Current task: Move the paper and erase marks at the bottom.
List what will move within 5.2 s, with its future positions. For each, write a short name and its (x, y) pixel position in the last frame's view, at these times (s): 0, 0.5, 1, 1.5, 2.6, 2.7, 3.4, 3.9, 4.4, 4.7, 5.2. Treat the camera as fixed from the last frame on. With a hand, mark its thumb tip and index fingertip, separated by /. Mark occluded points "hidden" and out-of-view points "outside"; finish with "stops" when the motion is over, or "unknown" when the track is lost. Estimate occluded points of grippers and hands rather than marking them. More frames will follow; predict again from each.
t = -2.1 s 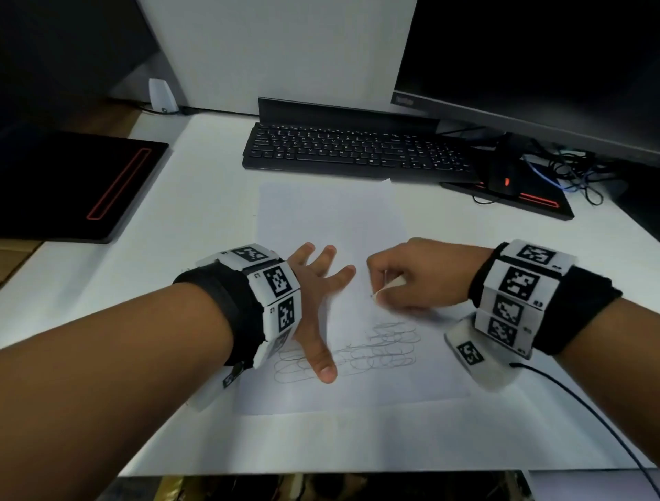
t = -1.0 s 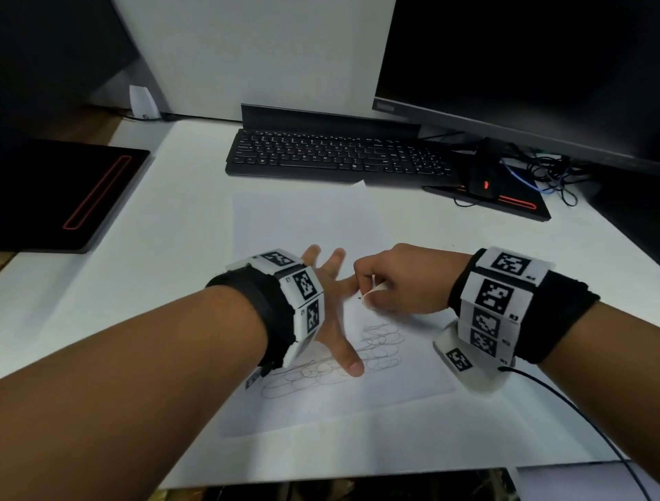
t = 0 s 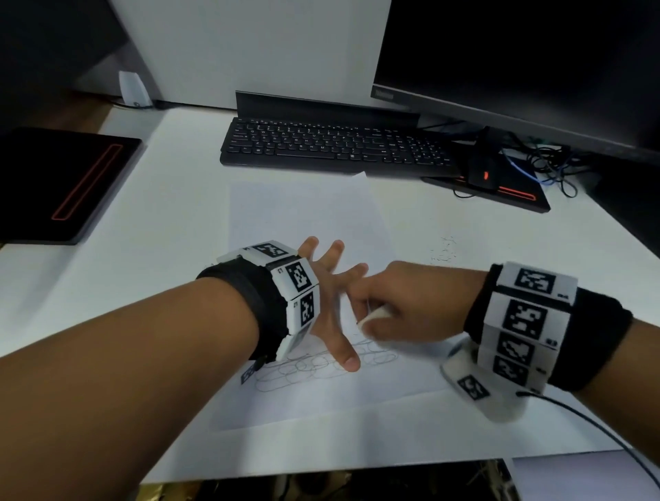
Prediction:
white eraser: (376, 314) (391, 286) (399, 283) (394, 319) (381, 294) (371, 327) (379, 322) (286, 331) (426, 265) (345, 304) (328, 315)
left hand: (353, 366)/(366, 262) (354, 367)/(364, 262) (357, 368)/(365, 262) (354, 367)/(365, 263) (357, 368)/(375, 277) (355, 370)/(372, 280) (263, 376)/(282, 253) (237, 391)/(239, 262) stops
right hand: (362, 319)/(364, 317) (374, 299)/(372, 298) (381, 297)/(378, 295) (380, 325)/(380, 327) (370, 304)/(371, 307) (363, 331)/(362, 333) (367, 338)/(368, 336) (248, 290)/(246, 307) (428, 229)/(418, 220) (346, 272)/(341, 272) (326, 287)/(321, 287)

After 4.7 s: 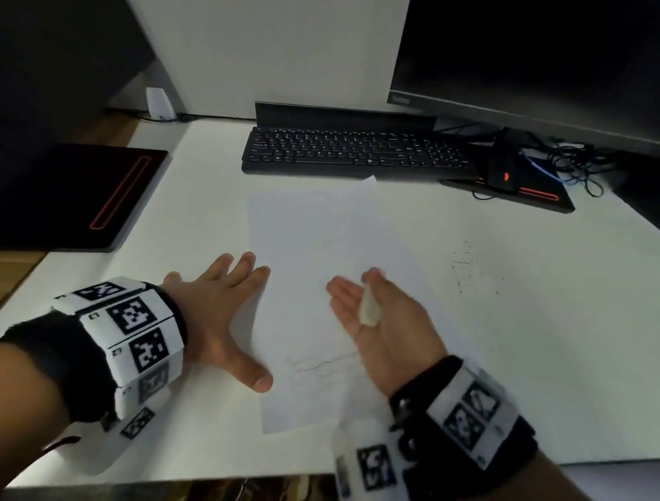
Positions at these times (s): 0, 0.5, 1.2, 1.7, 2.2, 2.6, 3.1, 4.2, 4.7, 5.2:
white eraser: (368, 307) (351, 318) (475, 276) (298, 335) (305, 340) (307, 322) (307, 329) (327, 323) (335, 337) (345, 315)
left hand: (270, 391)/(263, 269) (268, 390)/(263, 268) (265, 389)/(267, 265) (279, 419)/(296, 287) (283, 418)/(308, 294) (281, 421)/(309, 294) (279, 423)/(308, 294) (283, 421)/(307, 287) (282, 420)/(307, 284) (291, 416)/(313, 284)
right hand: (368, 275)/(363, 275) (349, 291)/(344, 291) (476, 243)/(468, 243) (282, 330)/(282, 327) (289, 344)/(282, 347) (289, 334)/(288, 336) (295, 338)/(294, 339) (310, 337)/(307, 339) (313, 348)/(311, 350) (329, 329)/(329, 331)

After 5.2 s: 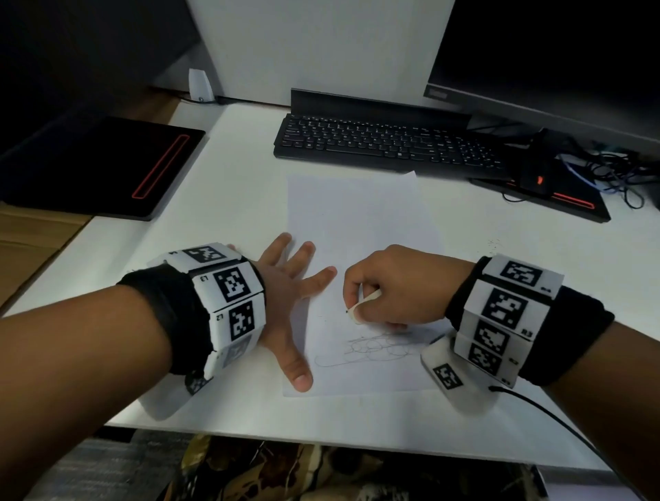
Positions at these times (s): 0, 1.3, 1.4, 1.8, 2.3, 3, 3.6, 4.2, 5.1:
white eraser: (366, 300) (377, 299) (373, 323) (383, 316) (390, 330) (403, 297) (402, 324) (415, 320) (428, 318)
left hand: (306, 388)/(335, 268) (336, 387)/(362, 272) (336, 387)/(359, 273) (334, 389)/(359, 270) (334, 388)/(360, 270) (367, 368)/(381, 264) (384, 366)/(395, 272) (384, 367)/(395, 268) (380, 370)/(393, 266)
right hand: (349, 311)/(349, 313) (358, 314)/(353, 317) (357, 330)/(352, 334) (368, 325)/(365, 329) (378, 333)/(372, 340) (389, 305)/(386, 307) (393, 326)/(383, 331) (407, 329)/(398, 333) (419, 331)/(410, 330)

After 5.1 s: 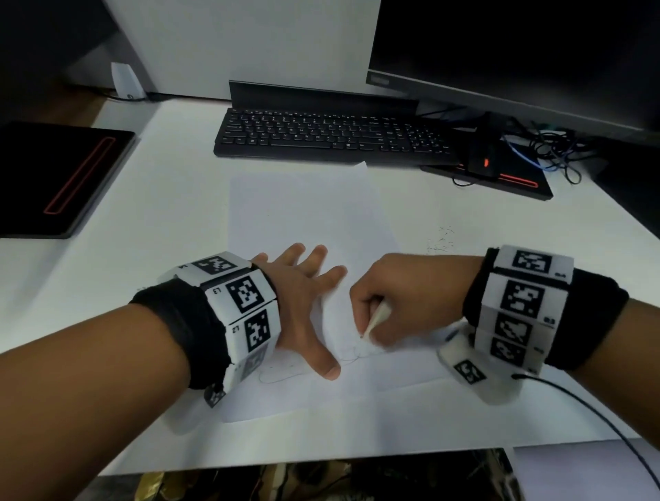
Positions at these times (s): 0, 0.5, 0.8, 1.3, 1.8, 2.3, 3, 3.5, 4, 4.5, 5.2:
white eraser: (378, 315) (387, 281) (388, 282) (388, 298) (398, 319) (402, 320) (405, 302) (274, 349) (278, 328) (286, 352) (303, 330)
left hand: (333, 374)/(345, 263) (336, 373)/(344, 264) (377, 365)/(383, 269) (373, 370)/(381, 269) (372, 371)/(377, 266) (371, 371)/(376, 266) (237, 427)/(275, 284) (235, 431)/(283, 299) (236, 430)/(283, 296) (231, 432)/(280, 293) (233, 432)/(279, 288)
right hand: (371, 329)/(361, 330) (379, 298)/(372, 296) (379, 300)/(372, 297) (377, 317)/(373, 317) (390, 332)/(382, 330) (394, 332)/(386, 329) (401, 315)/(395, 314) (255, 374)/(244, 371) (261, 353)/(251, 355) (269, 373)/(256, 373) (289, 350)/(279, 352)

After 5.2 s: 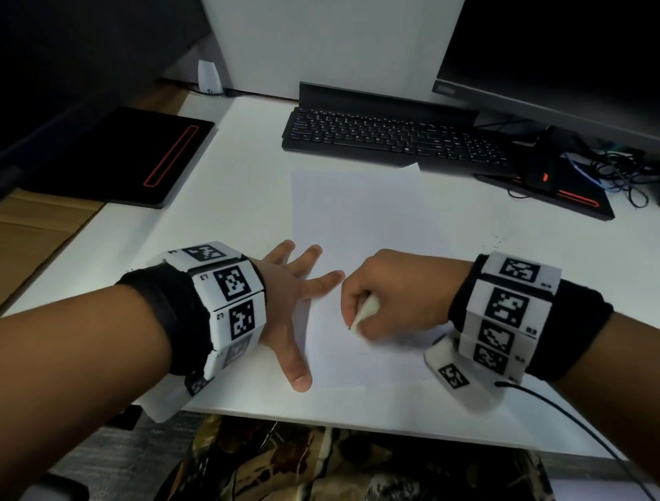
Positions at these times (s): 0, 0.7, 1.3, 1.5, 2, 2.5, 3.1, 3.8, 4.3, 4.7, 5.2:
white eraser: (366, 310) (369, 341) (392, 293) (391, 293) (388, 342) (404, 304) (414, 307) (418, 302) (430, 301) (426, 313) (441, 297)
left hand: (297, 392)/(339, 273) (297, 392)/(339, 273) (302, 393)/(339, 272) (355, 373)/(370, 266) (353, 376)/(378, 272) (359, 373)/(379, 270) (358, 375)/(378, 268) (362, 371)/(382, 265) (397, 361)/(411, 268) (394, 361)/(410, 268) (392, 360)/(410, 264)
right hand: (352, 326)/(343, 327) (357, 352)/(348, 353) (382, 311)/(372, 312) (383, 308)/(372, 307) (378, 348)/(370, 350) (395, 320)/(385, 322) (404, 322)/(398, 326) (407, 314)/(401, 317) (418, 318)/(409, 315) (418, 321)/(409, 324) (427, 315)/(420, 314)

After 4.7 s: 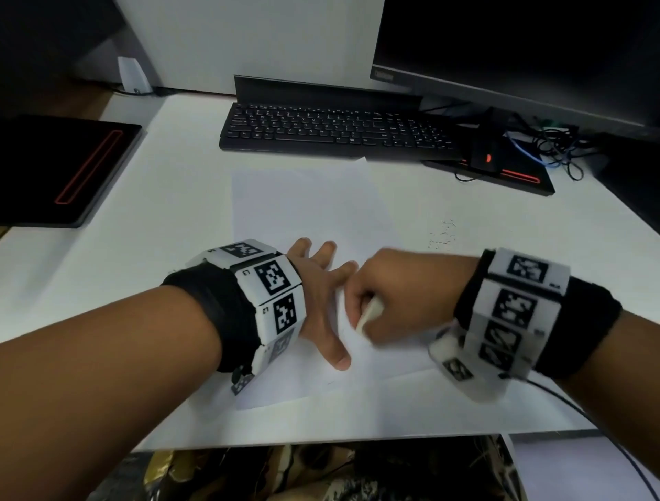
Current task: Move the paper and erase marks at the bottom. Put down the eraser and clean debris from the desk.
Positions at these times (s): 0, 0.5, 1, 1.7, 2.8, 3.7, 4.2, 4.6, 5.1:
white eraser: (370, 312) (387, 294) (388, 307) (394, 314) (406, 324) (382, 316) (395, 168) hidden hidden
left hand: (344, 366)/(359, 265) (342, 364)/(358, 261) (342, 365)/(358, 261) (367, 356)/(383, 268) (365, 358)/(384, 264) (368, 365)/(383, 287) (365, 362)/(380, 260) (366, 362)/(378, 262) (250, 342)/(250, 215)
right hand: (364, 322)/(354, 326) (374, 313)/(367, 313) (377, 328)/(370, 326) (385, 328)/(378, 325) (396, 339)/(387, 336) (371, 327)/(363, 326) (393, 171)/(398, 165) unknown

